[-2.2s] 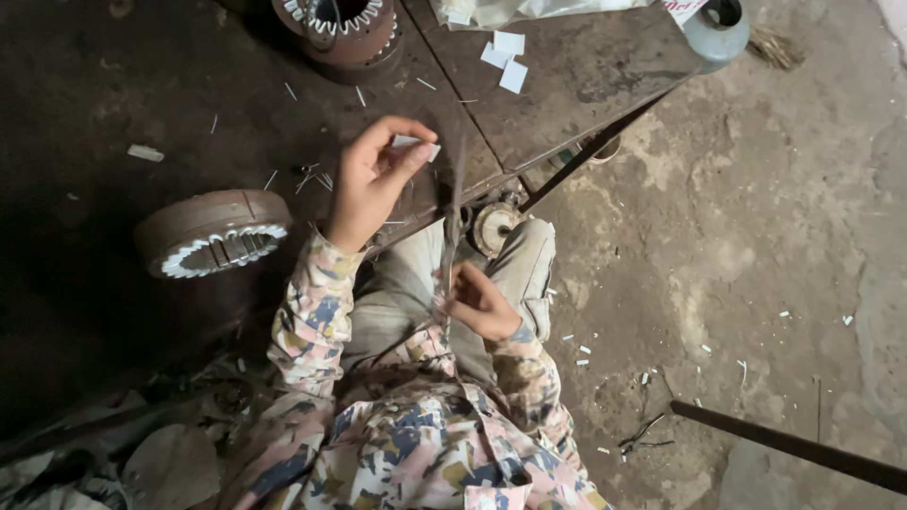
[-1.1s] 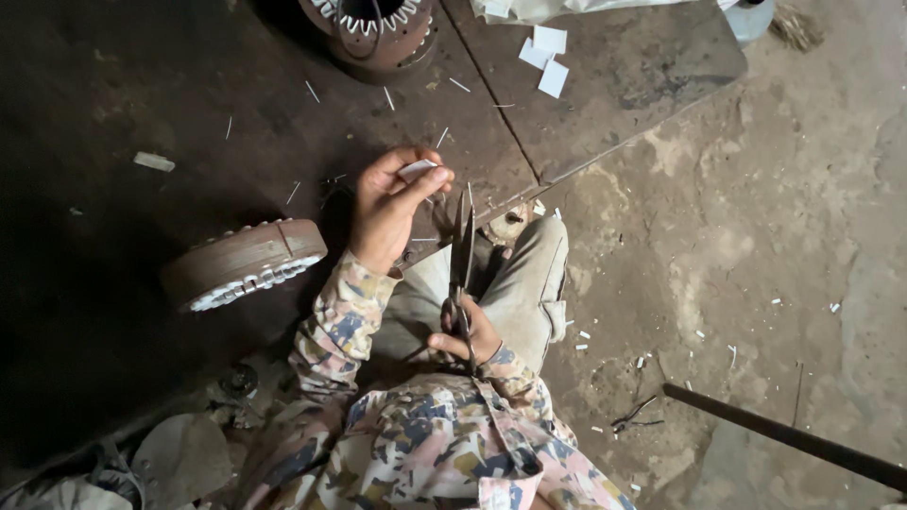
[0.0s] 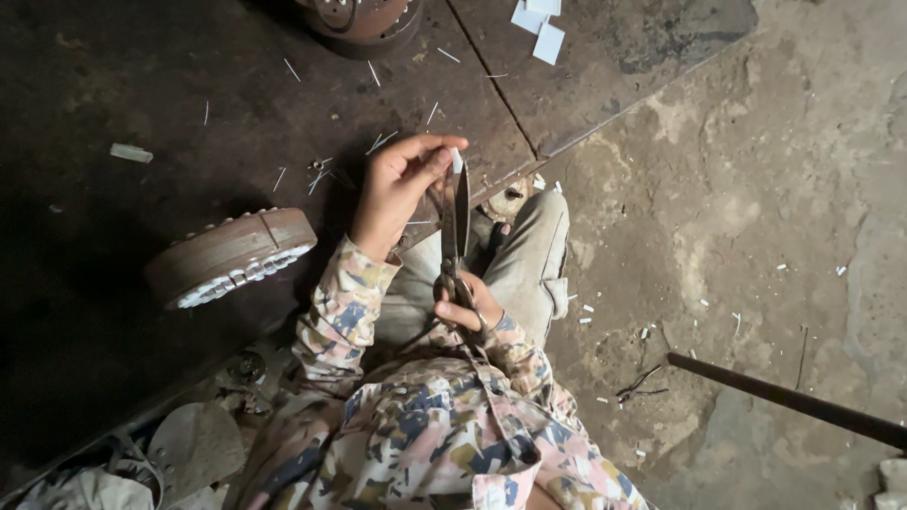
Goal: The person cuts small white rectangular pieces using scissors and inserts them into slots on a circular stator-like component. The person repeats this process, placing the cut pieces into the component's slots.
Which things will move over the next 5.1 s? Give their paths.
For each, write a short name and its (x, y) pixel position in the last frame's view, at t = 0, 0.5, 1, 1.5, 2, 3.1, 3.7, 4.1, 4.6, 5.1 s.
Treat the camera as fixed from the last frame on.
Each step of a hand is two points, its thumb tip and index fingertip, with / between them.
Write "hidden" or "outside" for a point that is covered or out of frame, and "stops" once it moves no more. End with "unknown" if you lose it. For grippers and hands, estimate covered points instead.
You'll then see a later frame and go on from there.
small white paper piece: (455, 160) (439, 161) (442, 160) (446, 158) (433, 129) (399, 142) (452, 153) (429, 156) stops
left hand: (450, 157)/(462, 144) (448, 160)/(456, 142) (447, 153)/(456, 137) (448, 154)/(455, 140) (436, 143)/(434, 114) (423, 148)/(410, 124) (454, 157)/(458, 145) stops
right hand: (435, 306)/(446, 301) (436, 309)/(438, 304) (424, 302)/(447, 298) (422, 301)/(445, 300) (417, 304)/(432, 293) (420, 305)/(432, 293) (417, 302)/(426, 289) (422, 306)/(438, 295) (414, 299)/(439, 296) (416, 311)/(436, 307)

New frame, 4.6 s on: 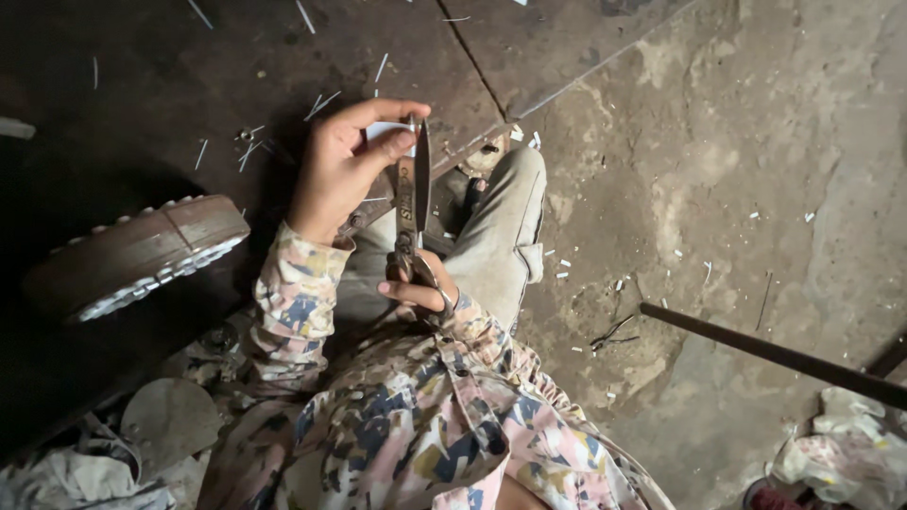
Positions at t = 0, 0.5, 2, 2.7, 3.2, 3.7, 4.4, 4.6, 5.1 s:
large metal scissors: (407, 241) (407, 242) (410, 90) stops
small white paper piece: (390, 136) (387, 138) (403, 159) (331, 305) (326, 317) (384, 328) (398, 330) (410, 311) (397, 308)
left hand: (413, 137)/(422, 112) (411, 142)/(418, 115) (386, 168)/(377, 148) (313, 327)/(312, 319) (317, 343)/(315, 333) (402, 355)/(404, 361) (393, 345)/(397, 353) (413, 344)/(394, 321) (378, 323)/(372, 299)
right hand: (385, 289)/(412, 284) (388, 299)/(410, 295) (419, 196)/(424, 172) (351, 292)/(346, 273) (356, 321)/(347, 303) (403, 318)/(388, 311) (404, 332)/(381, 322) (428, 310)/(416, 302) (421, 316)/(420, 305)

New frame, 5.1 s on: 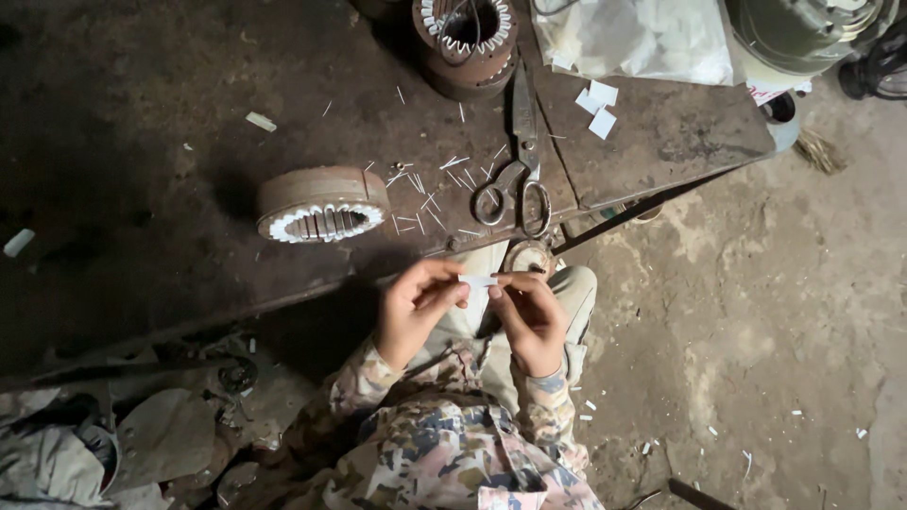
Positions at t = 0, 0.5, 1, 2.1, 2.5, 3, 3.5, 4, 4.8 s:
round slotted stator with white inserts: (323, 204) (323, 204) (323, 204) (332, 194) (354, 156) (367, 156) (378, 159) (373, 156) (372, 166)
small white paper piece: (478, 282) (483, 294) (479, 301) (455, 285) (395, 194) (390, 198) (398, 201) hidden hidden
left hand: (459, 290)/(459, 272) (465, 304)/(467, 301) (467, 302)/(457, 302) (339, 170)/(346, 146) (359, 86)/(347, 104) (403, 89)/(373, 106) (415, 104)/(389, 103) (419, 111)/(388, 113) (419, 117)/(379, 122)
right hand: (495, 293)/(497, 282) (501, 299)/(501, 289) (498, 301)/(497, 300) (450, 291)/(465, 279) (395, 199)/(404, 189) (389, 204)/(389, 192) (389, 214)/(401, 186) (384, 218)/(386, 205) (388, 214)/(390, 206)

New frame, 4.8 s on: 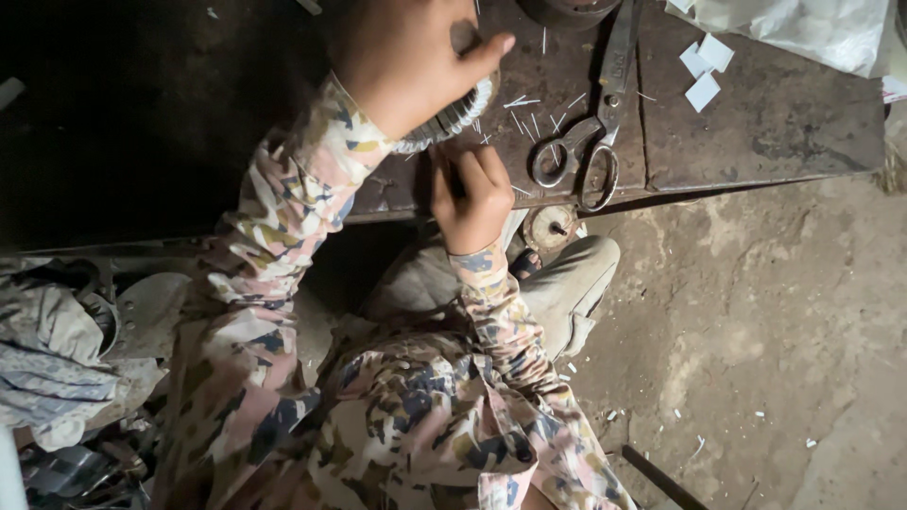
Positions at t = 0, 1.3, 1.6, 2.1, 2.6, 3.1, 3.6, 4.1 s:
round slotted stator with white inserts: (435, 96) (436, 106) (435, 107) (434, 104) (436, 107) (435, 104) (434, 103) (457, 88)
left hand: (506, 45)/(455, 42) (494, 62)/(472, 50) (499, 69)/(488, 57) (499, 80)/(473, 84) (502, 70)/(484, 72) (500, 66)/(481, 67) (502, 50)/(472, 67) (441, 168)/(429, 150)
right hand: (442, 158)/(447, 150) (442, 162)/(448, 151) (442, 160)/(448, 152) (444, 160)/(451, 142) (406, 190)/(413, 125) (485, 186)/(459, 106) (453, 205)/(435, 127) (546, 169)/(602, 131)

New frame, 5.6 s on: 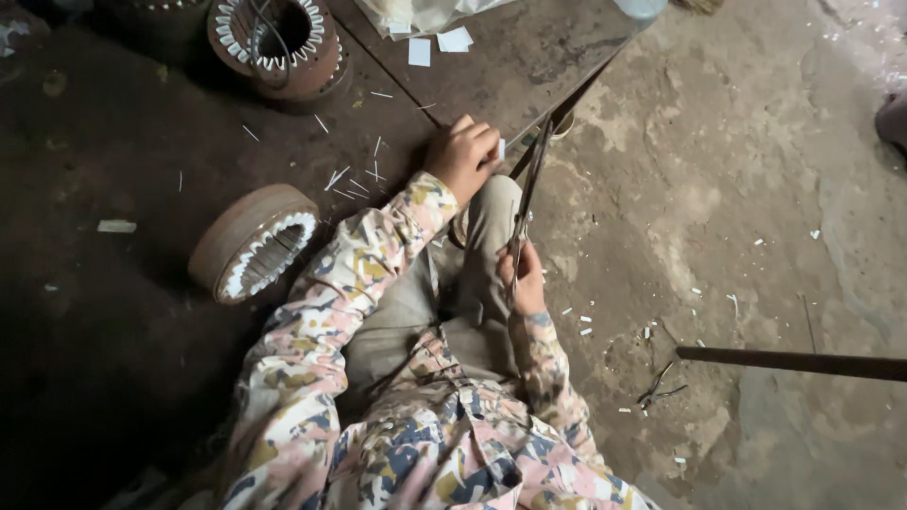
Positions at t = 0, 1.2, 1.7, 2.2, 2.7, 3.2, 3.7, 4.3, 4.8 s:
large metal scissors: (522, 224) (494, 215) (494, 213) (483, 219) (483, 218) (483, 225) (478, 222) stops
small white paper piece: (499, 149) (487, 126) (488, 125) (455, 111) (444, 116) (455, 117) (460, 100) (475, 112) (472, 143)
left hand: (493, 156)/(487, 147) (487, 134)/(491, 111) (489, 134)/(493, 113) (475, 118)/(473, 100) (465, 116)/(464, 108) (465, 118)/(464, 102) (454, 103)/(458, 96) (469, 114)/(454, 117) (486, 123)/(486, 122)
right hand: (502, 257)/(503, 252) (476, 241)/(494, 245) (477, 240)/(492, 248) (471, 252)/(480, 251) (475, 253)/(483, 253) (477, 256)/(486, 255) (480, 255)/(488, 253) (481, 255)/(488, 254) (490, 259)/(483, 246)

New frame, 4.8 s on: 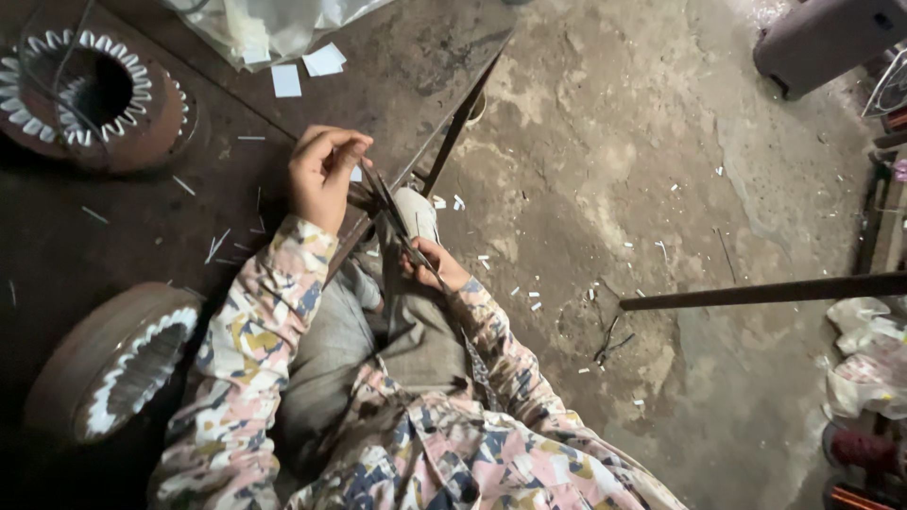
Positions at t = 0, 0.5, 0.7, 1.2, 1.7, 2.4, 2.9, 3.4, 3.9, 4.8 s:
small white paper piece: (354, 171) (351, 146) (361, 157) (373, 170) (374, 167) (366, 171) (369, 168) (366, 173) (365, 175) (355, 152)
left hand: (365, 143)/(365, 142) (355, 144)/(359, 132) (362, 150)/(368, 142) (369, 165)/(371, 158) (366, 167)/(370, 158) (367, 169)/(368, 159) (368, 165)/(372, 156) (371, 171)/(370, 162) (372, 173)/(363, 159) (362, 147)/(352, 129)

